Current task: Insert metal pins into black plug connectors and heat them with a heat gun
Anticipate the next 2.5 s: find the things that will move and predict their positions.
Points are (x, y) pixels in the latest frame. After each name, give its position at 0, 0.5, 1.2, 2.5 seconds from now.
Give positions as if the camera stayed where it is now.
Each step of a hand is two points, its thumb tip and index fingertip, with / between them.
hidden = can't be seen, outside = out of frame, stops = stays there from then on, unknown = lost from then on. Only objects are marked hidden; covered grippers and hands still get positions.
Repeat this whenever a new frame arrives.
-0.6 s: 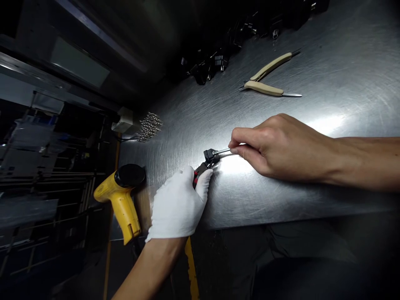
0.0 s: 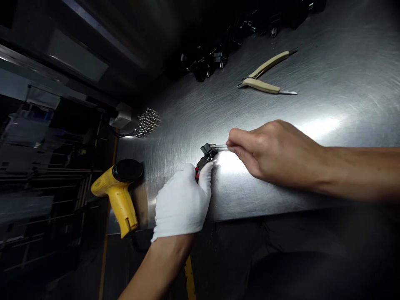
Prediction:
red-handled pliers: (200, 167) (200, 167) (196, 167) (203, 158)
metal hex key: (225, 146) (228, 146) (231, 147) (228, 162)
black plug connector: (209, 151) (209, 151) (213, 156) (221, 150)
left hand: (209, 166)/(196, 181) (210, 166)/(197, 181) (207, 169)/(190, 172) (212, 165)/(193, 159)
right hand: (235, 147)/(238, 151) (239, 146)/(237, 146) (240, 147)/(241, 149) (237, 157)/(237, 148)

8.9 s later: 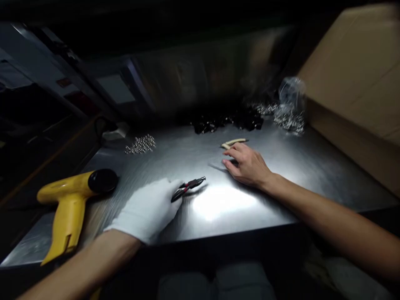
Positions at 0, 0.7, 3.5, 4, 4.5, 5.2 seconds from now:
red-handled pliers: (186, 187) (177, 250) (175, 251) (175, 250) stops
cream-handled cutters: (234, 144) (208, 197) (195, 211) (197, 212) (193, 213) (185, 214)
small metal pin: (204, 178) (173, 220) stops
left hand: (180, 192)/(179, 194) (172, 241)/(188, 256) (174, 242)/(186, 257) (174, 241)/(185, 258) (173, 243)/(181, 259) (175, 244)/(175, 260)
right hand: (226, 160)/(225, 154) (200, 198)/(209, 205) (185, 214)/(199, 225) (193, 220)/(205, 230) (179, 222)/(205, 233) (170, 221)/(195, 234)

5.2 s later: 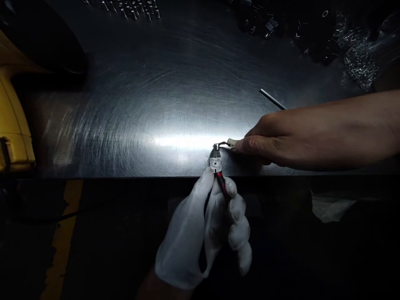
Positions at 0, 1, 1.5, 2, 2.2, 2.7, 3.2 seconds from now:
red-handled pliers: (221, 181) (219, 179) (219, 181) (219, 185) (218, 181) (211, 180) (213, 182)
cream-handled cutters: (235, 145) (236, 155) (226, 143) (213, 158) (225, 130) (231, 145) (224, 141)
left hand: (218, 177)/(238, 194) (213, 171)/(240, 191) (213, 171)/(237, 190) (213, 170)/(237, 192) (210, 169)/(234, 191) (205, 170)/(225, 196) (209, 167)/(224, 199)
right hand: (230, 147)/(264, 168) (237, 162)/(257, 167) (229, 150)/(220, 148) (223, 145)/(232, 148) (229, 137)/(228, 135) (233, 149)/(215, 152) (232, 146)/(213, 150)

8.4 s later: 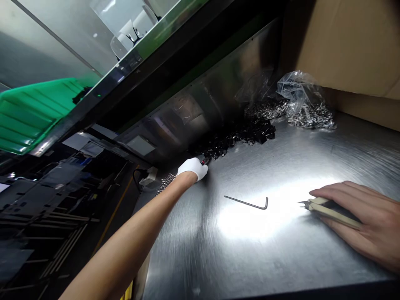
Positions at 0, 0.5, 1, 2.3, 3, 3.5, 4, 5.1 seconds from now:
red-handled pliers: (204, 162) (202, 219) outside outside outside outside (124, 295) (129, 288)
cream-handled cutters: hidden (331, 202) (320, 259) hidden hidden hidden hidden hidden
yellow heat gun: (128, 292) (128, 292) (128, 292) (128, 254) (200, 208) (208, 203) (215, 199) hidden
black plug connector: (208, 157) (214, 194) (219, 272) outside (124, 280) (139, 275) (135, 266) (138, 259)
left hand: (206, 167)/(200, 169) (206, 224)/(210, 235) outside outside outside outside outside (137, 298)/outside

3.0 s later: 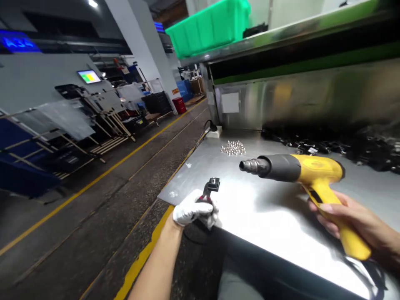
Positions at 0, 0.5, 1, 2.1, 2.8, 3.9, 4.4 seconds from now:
red-handled pliers: (204, 197) (213, 198) (213, 194) (216, 192) stops
black plug connector: (214, 184) (224, 189) (221, 181) (225, 178) stops
left hand: (214, 210)/(217, 213) (218, 211)/(221, 219) (221, 205)/(222, 212) (225, 202)/(222, 211) stops

